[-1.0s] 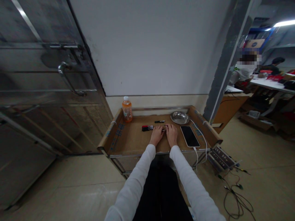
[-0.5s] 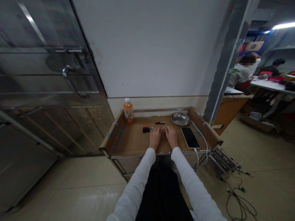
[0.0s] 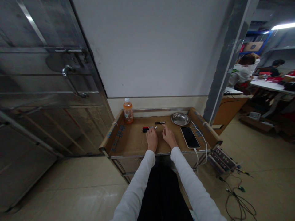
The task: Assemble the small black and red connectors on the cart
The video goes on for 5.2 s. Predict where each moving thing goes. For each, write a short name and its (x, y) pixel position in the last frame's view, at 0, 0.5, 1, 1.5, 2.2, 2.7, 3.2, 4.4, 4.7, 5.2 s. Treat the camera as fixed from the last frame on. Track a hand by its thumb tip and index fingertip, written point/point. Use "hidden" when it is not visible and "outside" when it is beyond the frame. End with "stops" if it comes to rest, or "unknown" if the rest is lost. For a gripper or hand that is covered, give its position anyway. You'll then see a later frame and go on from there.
black-capped marker: (153, 128) (149, 132) stops
left hand: (155, 131)/(154, 129) (150, 134)/(150, 132) (150, 134)/(150, 132) (154, 133)/(155, 130) (160, 128)/(161, 127) unknown

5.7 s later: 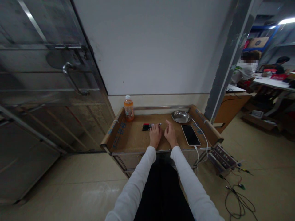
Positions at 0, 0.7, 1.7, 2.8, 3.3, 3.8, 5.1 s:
black-capped marker: (157, 125) (149, 131) (148, 131) (148, 131) (148, 131) (148, 131) (162, 125)
left hand: (159, 128)/(160, 125) (153, 131)/(151, 129) (163, 131)/(166, 130) (162, 132)/(165, 130) (162, 132)/(165, 130) (156, 129)/(157, 127) (158, 129)/(159, 123)
right hand: (167, 128)/(166, 121) (168, 129)/(167, 123) (169, 130)/(168, 128) (168, 130)/(168, 128) (169, 130)/(168, 128) (168, 130)/(168, 128) (168, 128)/(165, 126)

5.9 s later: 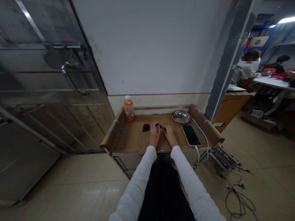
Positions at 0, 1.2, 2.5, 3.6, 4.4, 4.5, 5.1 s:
black-capped marker: (147, 130) (147, 130) (147, 130) (148, 130) (161, 130) (162, 130) (163, 128)
left hand: (158, 126)/(159, 123) (156, 129)/(159, 126) (160, 130)/(161, 129) (155, 131)/(152, 127) (158, 132)/(158, 126) (158, 131)/(159, 126) (164, 130)/(164, 126)

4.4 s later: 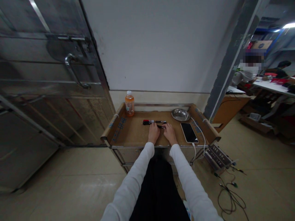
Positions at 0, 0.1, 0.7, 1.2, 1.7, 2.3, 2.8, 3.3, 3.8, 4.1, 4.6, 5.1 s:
left hand: (157, 128)/(157, 123) (158, 127)/(159, 123) (163, 126)/(163, 123) (158, 124)/(158, 121) (155, 122)/(155, 120) (158, 123)/(157, 123) (159, 127)/(160, 126) (157, 125)/(158, 124) (159, 126)/(159, 126) (158, 125)/(158, 125) (157, 127)/(159, 125) (152, 127)/(151, 123)
right hand: (165, 128)/(162, 127) (165, 128)/(163, 126) (165, 129)/(163, 126) (166, 128)/(162, 126) (163, 127)/(161, 126) (169, 124)/(167, 124) (168, 124)/(167, 124) (163, 127)/(162, 126) (165, 126)/(162, 123) (166, 128)/(164, 127) stops

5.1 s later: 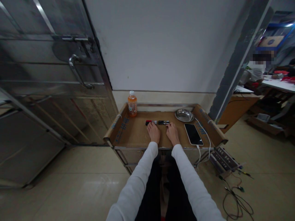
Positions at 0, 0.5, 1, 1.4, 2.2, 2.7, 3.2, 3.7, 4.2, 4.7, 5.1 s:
black-capped marker: (151, 124) (151, 124) (163, 124) (165, 125) (161, 123) (158, 124) (163, 126) (164, 125) stops
left hand: (154, 127)/(154, 123) (154, 128)/(153, 123) (163, 126)/(163, 123) (165, 126)/(165, 121) (159, 122)/(158, 121) (160, 123)/(159, 123) (164, 127)/(163, 127) (162, 126)/(164, 124) (164, 128)/(166, 127) (163, 128)/(165, 127) (164, 128)/(163, 128)

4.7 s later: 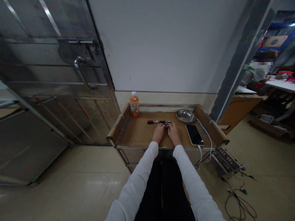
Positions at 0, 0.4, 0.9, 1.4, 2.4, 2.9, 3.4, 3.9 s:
black-capped marker: (153, 123) (153, 123) (153, 123) (153, 124) (164, 125) (162, 124) (166, 127) (166, 126)
left hand: (165, 128)/(167, 127) (166, 128)/(165, 128) (157, 125)/(157, 121) (156, 126)/(156, 124) (163, 124)/(163, 120) (160, 123)/(161, 119) (166, 130)/(167, 128) (163, 127)/(166, 126)

